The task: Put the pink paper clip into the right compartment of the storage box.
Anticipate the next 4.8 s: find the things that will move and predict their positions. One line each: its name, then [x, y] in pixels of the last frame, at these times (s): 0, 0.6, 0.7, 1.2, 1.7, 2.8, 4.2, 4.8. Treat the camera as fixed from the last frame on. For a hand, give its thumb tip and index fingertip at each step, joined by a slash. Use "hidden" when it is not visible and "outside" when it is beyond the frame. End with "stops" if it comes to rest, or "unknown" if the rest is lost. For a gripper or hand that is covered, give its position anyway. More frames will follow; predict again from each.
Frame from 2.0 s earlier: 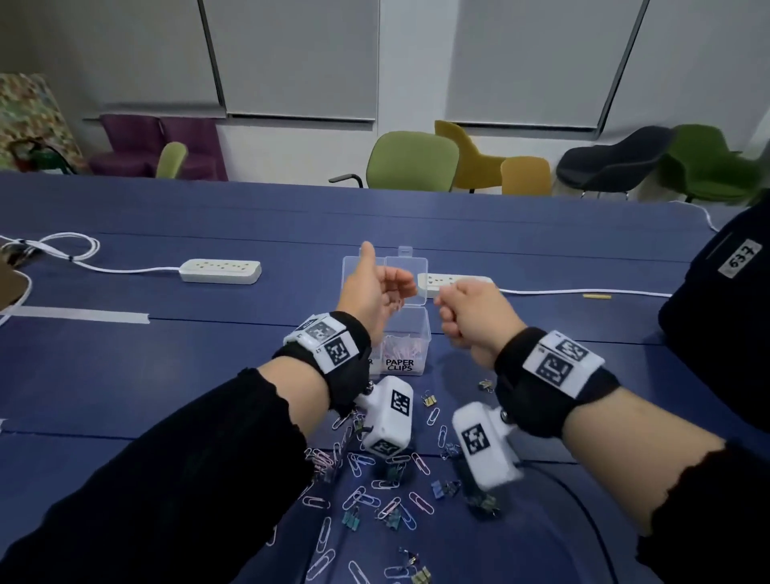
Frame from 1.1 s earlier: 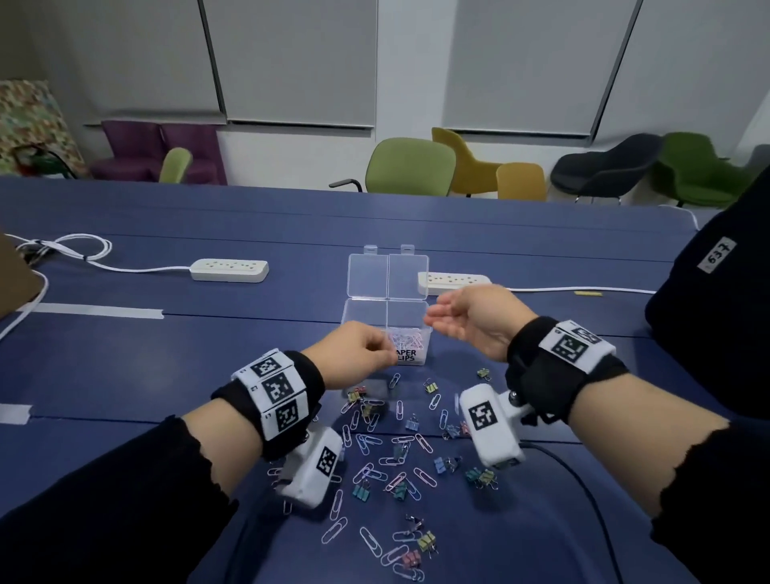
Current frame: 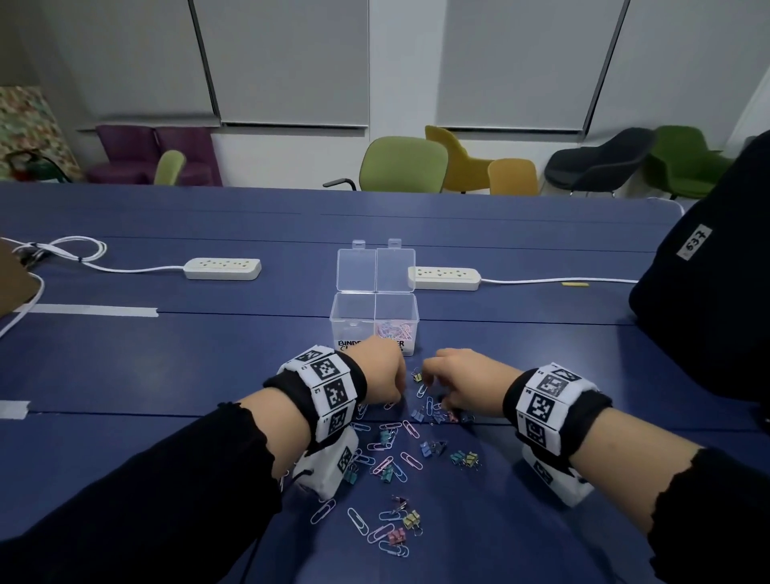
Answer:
left hand: [400, 391]/[405, 389] [398, 408]/[394, 389] [397, 409]/[393, 392] [404, 405]/[389, 401] [341, 321]/[349, 311] [359, 432]/[368, 422] [303, 350]/[307, 359] [343, 424]/[339, 386]
right hand: [446, 400]/[426, 383] [430, 393]/[422, 392] [433, 391]/[423, 393] [435, 402]/[435, 391] [449, 344]/[457, 341] [406, 439]/[405, 432] [404, 370]/[397, 369] [395, 405]/[376, 396]

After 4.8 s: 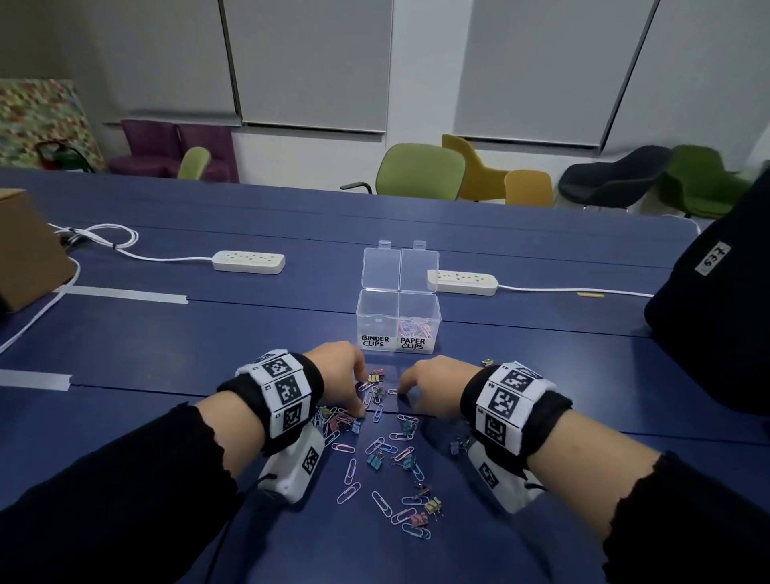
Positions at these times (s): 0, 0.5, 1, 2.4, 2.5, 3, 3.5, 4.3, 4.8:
left hand: [367, 413]/[363, 378] [377, 401]/[368, 389] [374, 359]/[367, 368] [382, 415]/[381, 385] [380, 413]/[381, 388] [376, 400]/[371, 398] [378, 389]/[363, 399] [307, 349]/[289, 375] [314, 400]/[327, 385]
right hand: [417, 398]/[398, 390] [409, 407]/[406, 401] [408, 383]/[415, 380] [419, 378]/[416, 378] [418, 384]/[405, 380] [420, 429]/[408, 421] [425, 451]/[440, 449] [376, 377]/[367, 390] [346, 419]/[347, 406]

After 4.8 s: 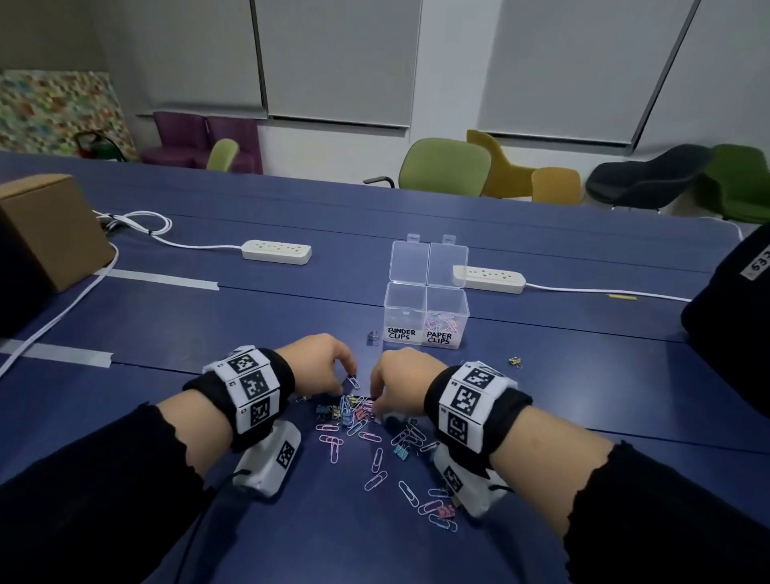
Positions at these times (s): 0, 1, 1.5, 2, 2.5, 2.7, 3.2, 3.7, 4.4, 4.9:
bunch of pink and blue paper clips: hidden hidden [342, 381] [365, 405] hidden hidden hidden hidden [347, 421] hidden
bunch of mostly pink paper clips: hidden hidden hidden [472, 411] hidden hidden hidden hidden [490, 414] hidden
left hand: [342, 389]/[354, 374] [346, 356]/[346, 354] [346, 367]/[343, 366] [376, 392]/[373, 383] [439, 510]/[428, 489] [437, 506]/[424, 486] [419, 492]/[368, 472] [413, 504]/[404, 497] [371, 406]/[370, 408] [400, 456]/[372, 446]
right hand: [373, 409]/[373, 396] [389, 412]/[405, 404] [408, 370]/[422, 368] [450, 394]/[463, 386] [449, 439]/[466, 461] [451, 515]/[451, 497] [437, 504]/[437, 482] [443, 495]/[452, 492] [474, 392]/[482, 392] [449, 394]/[454, 400]

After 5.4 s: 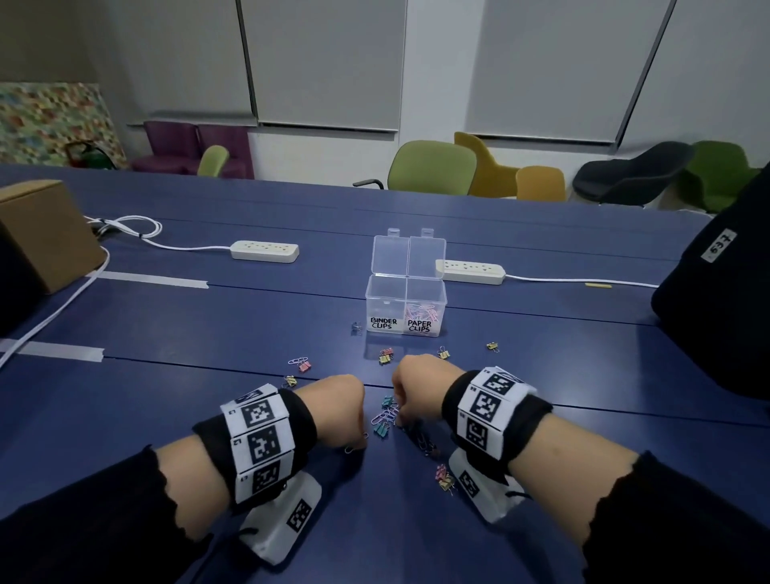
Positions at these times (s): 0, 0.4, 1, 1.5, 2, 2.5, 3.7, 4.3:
bunch of pink and blue paper clips: hidden hidden [331, 377] [346, 378] hidden hidden hidden [299, 384]
left hand: [354, 438]/[340, 433] [355, 434]/[337, 430] [352, 363]/[343, 364] [362, 363]/[376, 364] [374, 375]/[363, 403] [398, 415]/[365, 394] [384, 422]/[367, 418] [329, 364]/[326, 364]
right hand: [397, 422]/[405, 402] [394, 418]/[408, 416] [410, 371]/[426, 370] [431, 360]/[421, 359] [428, 396]/[451, 417] [454, 447]/[475, 437] [413, 428]/[417, 423] [405, 402]/[417, 404]

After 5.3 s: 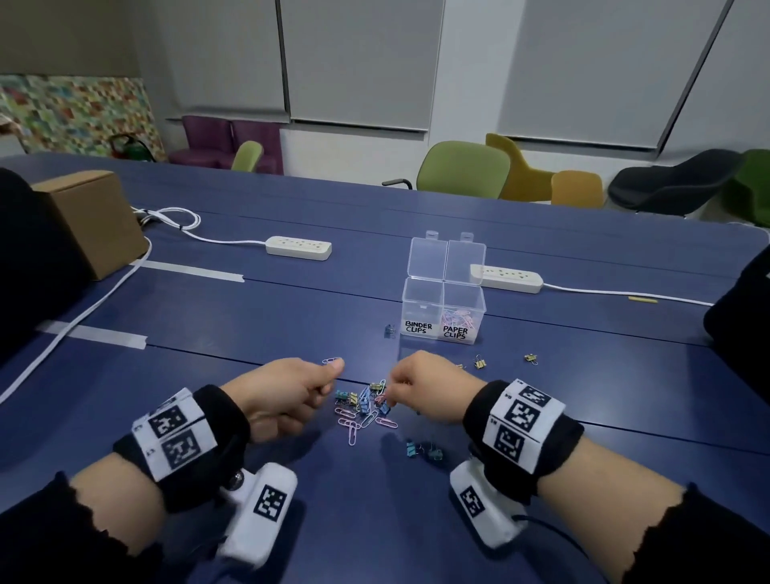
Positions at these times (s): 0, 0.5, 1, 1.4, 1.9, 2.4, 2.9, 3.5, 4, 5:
left hand: [347, 360]/[327, 388] [361, 438]/[341, 414] [357, 435]/[342, 427] [356, 434]/[337, 425] [345, 370]/[323, 376] [345, 389]/[343, 387] [361, 393]/[330, 406] [333, 389]/[327, 386] [316, 316]/[305, 337] [321, 359]/[313, 363]
right hand: [387, 390]/[390, 407] [385, 412]/[371, 407] [380, 411]/[367, 396] [384, 412]/[389, 407] [413, 403]/[416, 412] [405, 419]/[399, 412] [413, 423]/[429, 414] [421, 355]/[425, 346] [390, 345]/[385, 351] [378, 380]/[382, 387]

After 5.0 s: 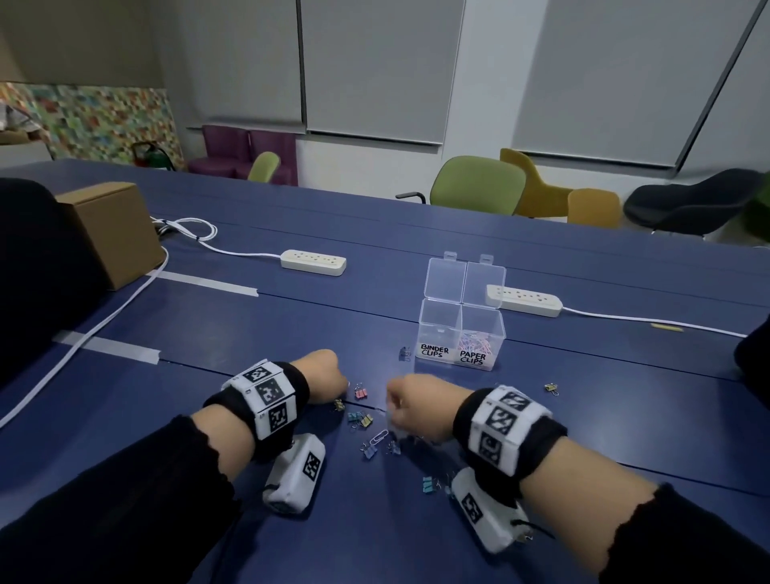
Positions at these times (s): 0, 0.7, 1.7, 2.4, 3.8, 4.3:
bunch of pink and blue paper clips: hidden hidden hidden [399, 359] [477, 339] [477, 339]
bunch of mostly pink paper clips: hidden hidden hidden [537, 410] [483, 338] [483, 338]
left hand: [335, 382]/[327, 387] [373, 345]/[360, 373] [371, 436]/[362, 432] [420, 352]/[418, 347] [461, 292]/[468, 300] [396, 376]/[389, 372]
right hand: [394, 409]/[398, 416] [446, 394]/[429, 395] [432, 427]/[444, 424] [518, 395]/[522, 395] [503, 275]/[503, 282] [493, 380]/[507, 375]

